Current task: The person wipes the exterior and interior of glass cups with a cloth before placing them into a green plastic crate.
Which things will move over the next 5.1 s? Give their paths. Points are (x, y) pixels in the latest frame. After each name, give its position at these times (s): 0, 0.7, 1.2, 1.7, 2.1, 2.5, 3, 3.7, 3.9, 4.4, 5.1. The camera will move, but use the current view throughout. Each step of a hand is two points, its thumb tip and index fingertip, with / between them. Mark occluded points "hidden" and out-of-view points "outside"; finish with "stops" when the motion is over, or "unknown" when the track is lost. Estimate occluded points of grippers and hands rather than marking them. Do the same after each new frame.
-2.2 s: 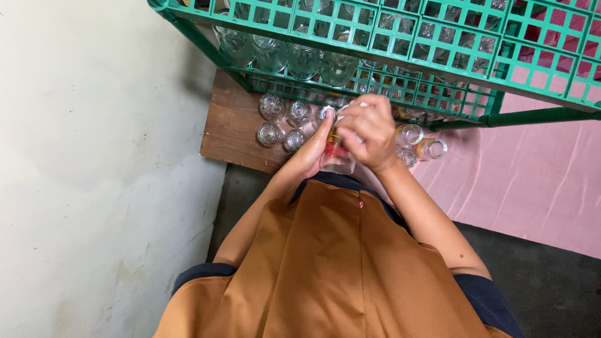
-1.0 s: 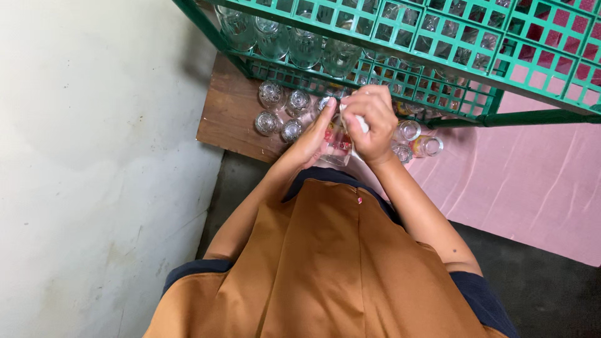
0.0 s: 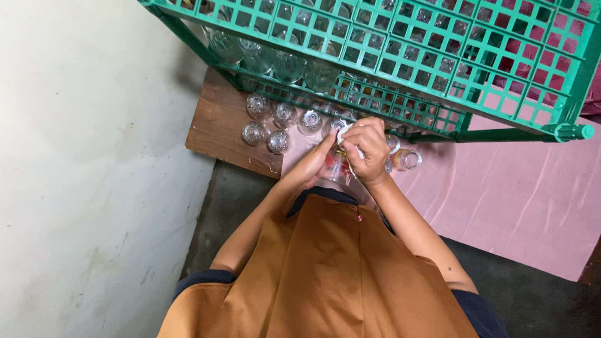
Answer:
glass cup with red and yellow print: (337, 161) (322, 161) (327, 157) (323, 161) (327, 153) (328, 131) (326, 147) (325, 154) (324, 142) (324, 148) (316, 149)
white cloth: (348, 139) (333, 133) (345, 134) (336, 143) (336, 134) (314, 147) (345, 130) (346, 142) (326, 140) (337, 128) (328, 128)
left hand: (331, 133)/(345, 142) (320, 120)/(339, 128) (320, 123)/(332, 124) (323, 123)/(335, 127) (322, 110)/(343, 121) (316, 105)/(334, 119) (328, 125)/(333, 118) (327, 124)/(341, 125) (321, 113)/(336, 121) (317, 115)/(335, 125) (316, 108)/(334, 114)
right hand: (338, 145)/(342, 146) (321, 152)/(323, 147) (334, 134)/(335, 128) (330, 142)/(338, 138) (317, 140)/(326, 137) (299, 165)/(303, 160) (334, 112)/(340, 111) (336, 140)/(343, 135) (309, 163)/(312, 158) (325, 123)/(329, 120) (313, 133)/(317, 129)

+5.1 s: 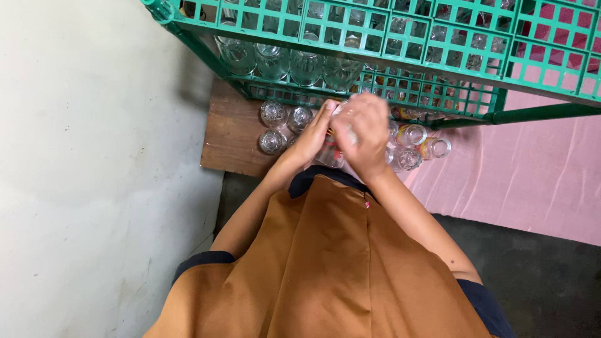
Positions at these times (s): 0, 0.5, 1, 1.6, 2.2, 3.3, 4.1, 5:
glass cup with red and yellow print: (332, 143) (339, 138) (333, 132) (331, 124) (329, 138) (329, 128) (320, 129) (321, 119)
white cloth: (346, 120) (362, 123) (332, 139) (327, 138) (340, 116) (329, 134) (339, 136) (342, 133)
left hand: (329, 102)/(347, 107) (339, 115)/(346, 112) (327, 107)/(334, 114) (323, 102)/(341, 120) (322, 105)/(340, 110) (315, 105)/(341, 115) (311, 99)/(334, 109) (310, 107)/(311, 94)
right hand: (331, 127)/(335, 123) (354, 105)/(354, 103) (319, 155)/(323, 147) (314, 163)/(320, 156) (337, 119)/(338, 117) (316, 155)/(315, 146) (345, 144)/(342, 108) (341, 129)/(342, 109)

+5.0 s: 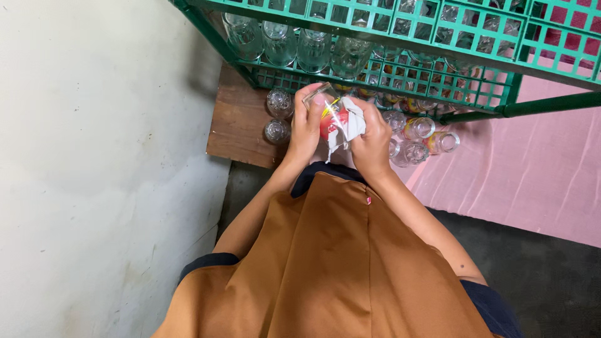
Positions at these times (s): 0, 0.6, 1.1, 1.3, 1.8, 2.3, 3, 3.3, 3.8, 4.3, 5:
glass cup with red and yellow print: (328, 112) (328, 124) (336, 119) (337, 114) (333, 114) (338, 120) (333, 141) (338, 142) (337, 138) (292, 90) outside
white cloth: (349, 125) (344, 133) (348, 145) (354, 139) (355, 126) (346, 162) (426, 180) (439, 164) (455, 153) stops
left hand: (318, 99)/(319, 87) (326, 94)/(331, 89) (327, 101)/(333, 89) (321, 101)/(330, 82) (327, 99)/(330, 85) (324, 114)/(343, 88) (333, 135)/(337, 110) (343, 144)/(342, 116) (348, 154)/(344, 120) (319, 122)/(261, 38) outside
right hand: (348, 121)/(350, 101) (359, 131)/(346, 108) (344, 130)/(340, 117) (345, 126)/(342, 118) (352, 121)/(356, 101) (345, 142)/(333, 128) (432, 180)/(434, 157) (441, 164)/(460, 151) (420, 174)/(425, 147) (306, 118)/(293, 42) outside

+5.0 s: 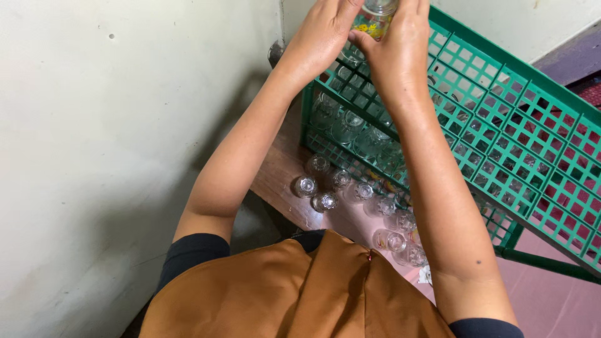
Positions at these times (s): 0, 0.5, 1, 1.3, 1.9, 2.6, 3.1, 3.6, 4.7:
white cloth: (425, 275) (425, 275) (425, 275) (425, 275) (425, 275) (461, 271) (458, 276) (469, 254) (513, 239)
glass cup with red and yellow print: (385, 239) (385, 239) (385, 239) (385, 239) (380, 244) (383, 230) (385, 234) (394, 230) (391, 236)
left hand: outside outside/(362, 3) (372, 63)/(367, 61) (417, 229)/(422, 224) (361, 250)/(371, 235) (379, 248)/(375, 217) (384, 245)/(379, 212) (389, 218)/(385, 209) (394, 232)/(391, 212)
right hand: (353, 38)/outside (353, 41)/outside (404, 106)/(457, 84) (437, 233)/(456, 225) (376, 250)/(398, 238) (433, 271)/(449, 272) (444, 280)/(452, 277) (385, 256)/(408, 238) (428, 223)/(431, 217)

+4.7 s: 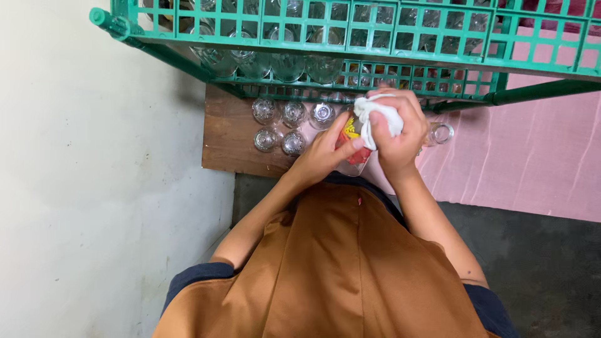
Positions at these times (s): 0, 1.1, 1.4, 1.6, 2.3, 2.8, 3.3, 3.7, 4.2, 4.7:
white cloth: (377, 118) (352, 156) (377, 120) (335, 166) (360, 126) (340, 160) (358, 128) (313, 165) (362, 143) (375, 120)
glass cup with red and yellow print: (356, 143) (343, 137) (352, 140) (347, 123) (343, 146) (348, 128) (345, 144) (335, 115) (341, 148) (341, 146)
left hand: (353, 138)/(350, 114) (329, 109)/(345, 106) (344, 122)/(354, 109) (333, 105)/(351, 107) (351, 137)/(352, 108) (335, 111)/(351, 104) (335, 114)/(351, 106) (312, 94)/(342, 98) (349, 137)/(354, 109) (350, 138)/(352, 112)
right hand: (370, 115)/(374, 106) (337, 159)/(340, 143) (376, 109)/(380, 93) (344, 153)/(338, 143) (361, 107)/(361, 101) (345, 157)/(349, 142) (354, 125)/(357, 111) (323, 166)/(315, 156) (363, 106)/(360, 101) (398, 101)/(397, 86)

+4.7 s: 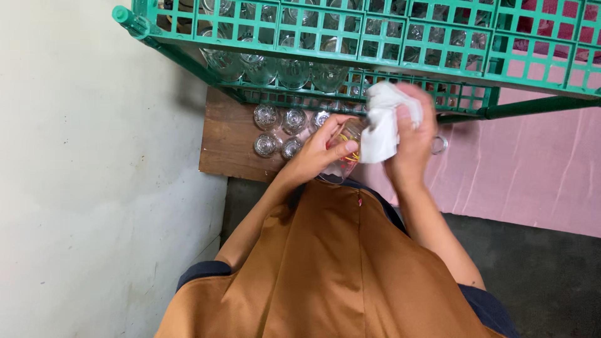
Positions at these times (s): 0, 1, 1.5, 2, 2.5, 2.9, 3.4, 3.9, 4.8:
white cloth: (386, 120) (359, 147) (355, 146) (332, 150) (356, 121) (328, 142) (353, 109) (331, 144) (338, 147)
glass cup with red and yellow print: (343, 151) (329, 158) (329, 157) (340, 130) (340, 147) (331, 115) (339, 140) (333, 120) (341, 126)
left hand: (352, 144)/(355, 120) (345, 160)/(347, 131) (344, 152)/(347, 124) (327, 112)/(336, 107) (331, 113)/(344, 104) (312, 94)/(340, 102) (329, 107)/(345, 103) (317, 100)/(333, 102) (326, 104)/(351, 115)
right hand: (400, 110)/(399, 96) (355, 152)/(358, 135) (357, 147)/(362, 133) (328, 166)/(329, 152) (347, 129)/(350, 122) (332, 153)/(322, 138) (352, 114)/(350, 96) (330, 159)/(319, 145) (335, 164)/(324, 151)

